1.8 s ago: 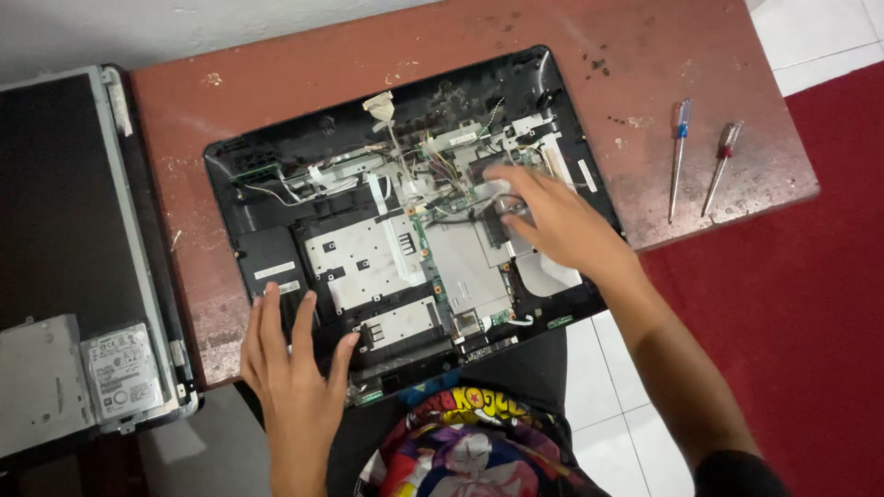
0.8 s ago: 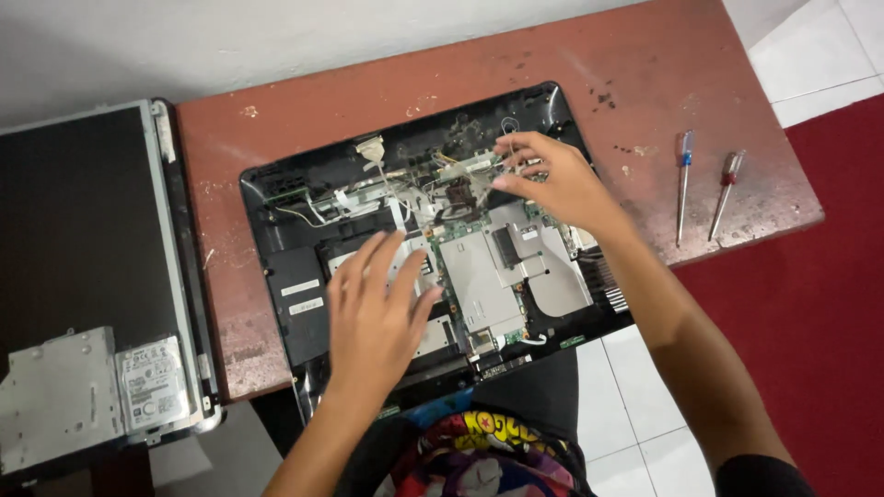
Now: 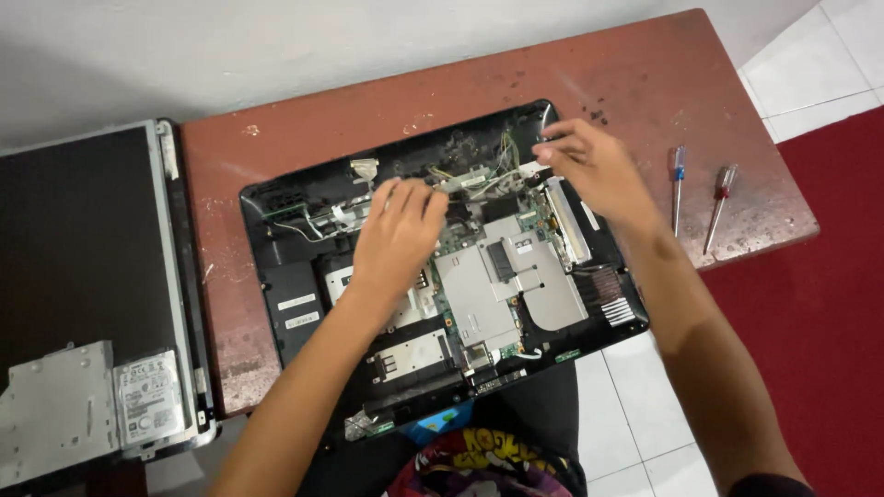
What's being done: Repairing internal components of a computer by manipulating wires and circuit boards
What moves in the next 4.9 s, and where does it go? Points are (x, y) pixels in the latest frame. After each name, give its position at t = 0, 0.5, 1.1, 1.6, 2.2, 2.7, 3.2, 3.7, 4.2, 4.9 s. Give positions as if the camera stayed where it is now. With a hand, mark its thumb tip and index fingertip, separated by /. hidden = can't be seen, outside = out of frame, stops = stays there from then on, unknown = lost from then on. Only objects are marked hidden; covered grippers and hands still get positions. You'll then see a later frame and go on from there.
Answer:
red-handled screwdriver: (720, 202) (720, 202) (720, 202) (720, 202) (720, 202) (721, 203) (566, 197) (508, 213) (502, 216) (495, 229)
white cable with tape tabs: (431, 191) (423, 183) (344, 142) (363, 111) stops
bundle of thin wires: (508, 160) (486, 181) stops
left hand: (436, 203)/(434, 206) (423, 187)/(420, 184) (324, 172)/(309, 136) (477, 219)/(463, 192) (507, 257)/(505, 274) (437, 306)/(461, 296) (478, 268)/(481, 225) (482, 268)/(478, 234) stops
right hand: (544, 154)/(544, 131) (585, 213)/(588, 191) (681, 283)/(688, 270) (627, 308)/(639, 298) (744, 234)/(744, 219) (734, 171)/(731, 169) (590, 177)/(599, 155) (524, 195)/(528, 179) (520, 197)/(520, 183) (522, 214)/(511, 208)

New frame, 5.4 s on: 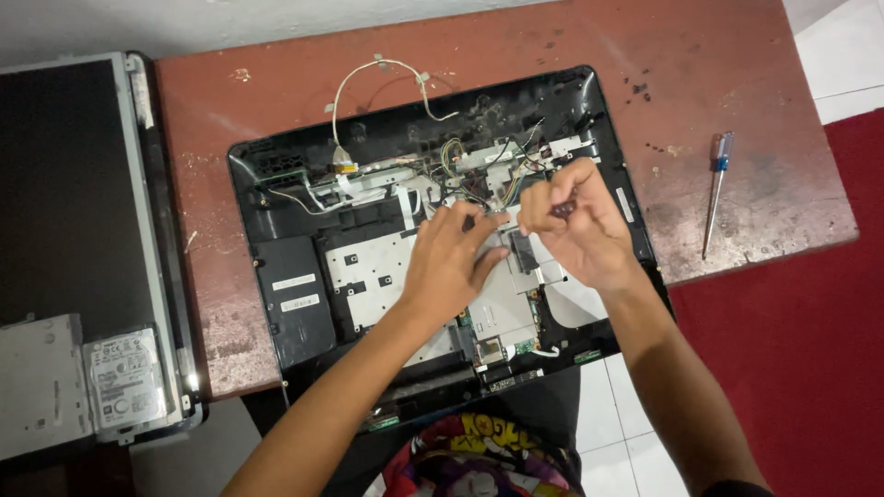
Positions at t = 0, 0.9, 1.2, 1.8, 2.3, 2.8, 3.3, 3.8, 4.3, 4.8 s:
red-handled screwdriver: (555, 213) (554, 210) (554, 208) (563, 205) (565, 205) (553, 211) (541, 218) (531, 224) (528, 226) (531, 212)
left hand: (504, 252)/(507, 220) (503, 253)/(510, 214) (503, 255)/(509, 210) (502, 252)/(505, 212) (504, 253)/(503, 216) (505, 259)/(501, 224) (497, 267)/(484, 234) (502, 280)/(487, 225) (498, 283)/(489, 226) (503, 290)/(493, 230)
right hand: (581, 212)/(563, 203) (582, 192)/(551, 204) (585, 206)/(570, 190) (581, 200)/(572, 187) (587, 206)/(557, 194) (567, 204)/(530, 208) (560, 198)/(539, 204) (546, 194)/(537, 195) (555, 189)/(544, 186) (568, 181)/(527, 196)

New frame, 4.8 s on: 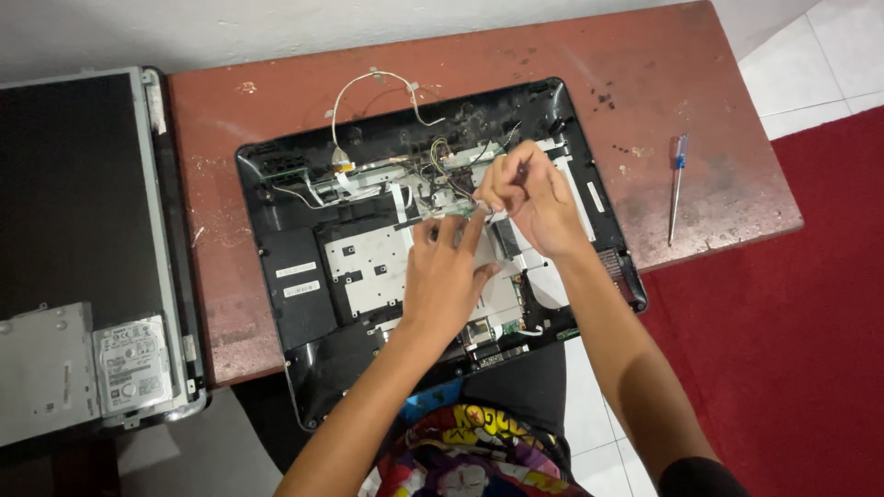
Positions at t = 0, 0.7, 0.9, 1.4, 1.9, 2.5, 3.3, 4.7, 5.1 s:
red-handled screwdriver: (511, 186) (503, 191) (507, 191) (510, 188) (520, 183) (546, 187) (533, 192) (545, 184) (545, 183)
left hand: (490, 270)/(480, 215) (505, 279)/(472, 223) stops
right hand: (542, 161)/(508, 178) (518, 175)/(499, 179) (526, 165)/(495, 194) (534, 169)/(505, 189) (544, 150)/(515, 194) (583, 140)/(570, 182) (549, 168)/(558, 162) (579, 155)/(549, 179) (577, 158)/(555, 169)

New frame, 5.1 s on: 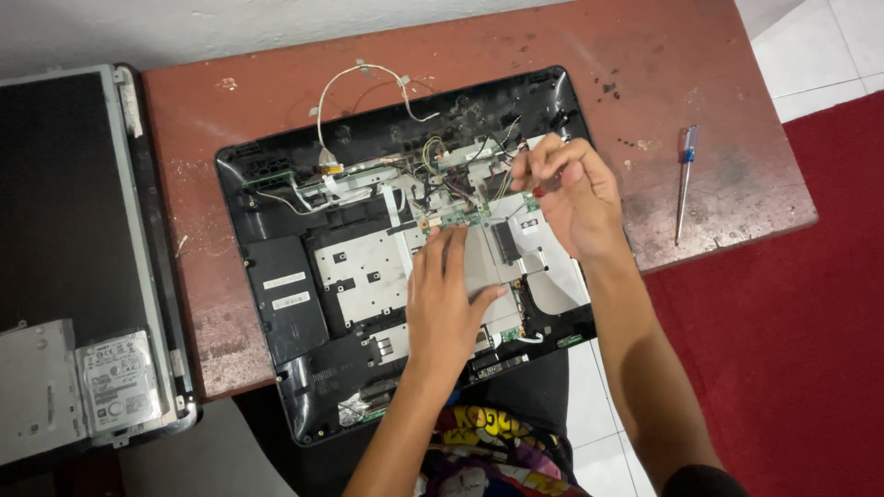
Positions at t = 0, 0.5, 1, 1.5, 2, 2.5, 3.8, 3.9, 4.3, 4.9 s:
red-handled screwdriver: (543, 188) (544, 188) (547, 180) (591, 190) (568, 236) (566, 242) (576, 260) (575, 260) (578, 259) (558, 257)
right hand: (578, 162)/(554, 172) (568, 176)/(556, 172) (575, 160)/(540, 163) (636, 171)/(609, 168) (606, 219)/(583, 225) (599, 222)/(571, 237) (642, 253)/(608, 251) (643, 254)/(609, 251) (653, 255)/(620, 250) (605, 249)/(585, 235)

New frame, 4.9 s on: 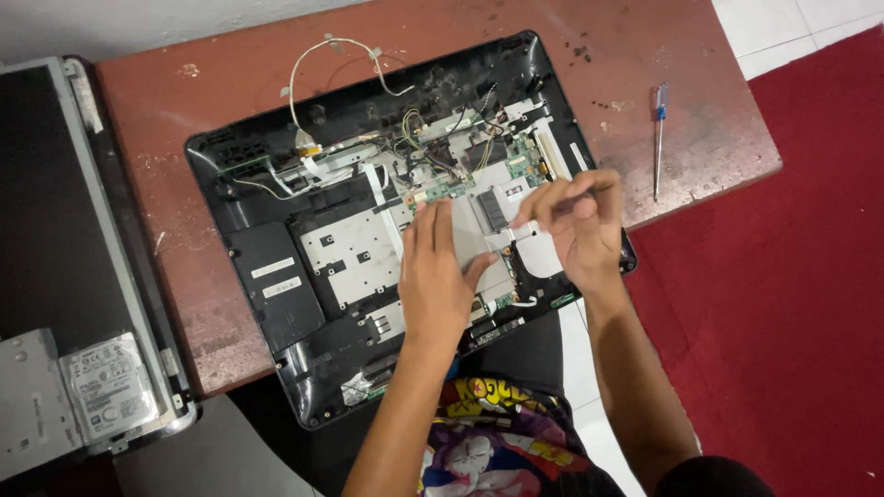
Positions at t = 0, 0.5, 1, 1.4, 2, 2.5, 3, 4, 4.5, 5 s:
red-handled screwdriver: (550, 215) (525, 224) (533, 217) (530, 217) (541, 236) (550, 214) (548, 219) (548, 215) (545, 213) (539, 217)
left hand: (497, 262)/(447, 201) (500, 261)/(448, 204) (496, 267)/(446, 206) (497, 269)/(447, 209) (496, 265)/(448, 205) (495, 265)/(449, 205) (456, 273)/(415, 232) (456, 270)/(428, 245) stops
right hand: (595, 202)/(574, 191) (549, 204)/(524, 205) (551, 180)/(531, 179) (545, 170)/(514, 180) (543, 193)/(535, 185) (574, 175)/(533, 183) (571, 191)/(546, 200) (589, 199)/(567, 194) (584, 198)/(553, 203) (575, 206)/(559, 199)

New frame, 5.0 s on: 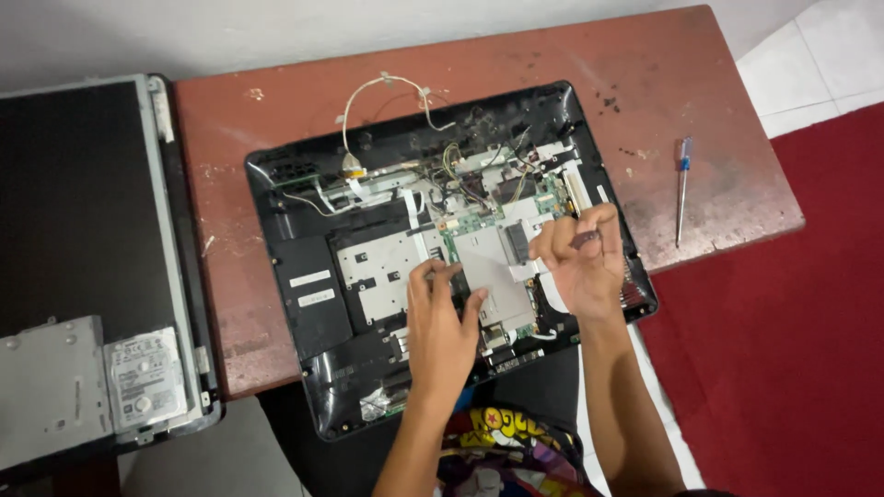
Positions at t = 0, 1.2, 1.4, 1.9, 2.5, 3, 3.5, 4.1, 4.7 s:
red-handled screwdriver: (570, 244) (569, 236) (568, 240) (669, 246) (707, 200) (704, 190) stops
right hand: (602, 239)/(586, 232) (602, 226)/(574, 229) (601, 230)/(565, 242) (708, 223)/(729, 210) (705, 171)/(723, 172) (532, 268)/(547, 234) (517, 253)/(524, 229) (531, 248)/(522, 234) (517, 244)/(515, 227)

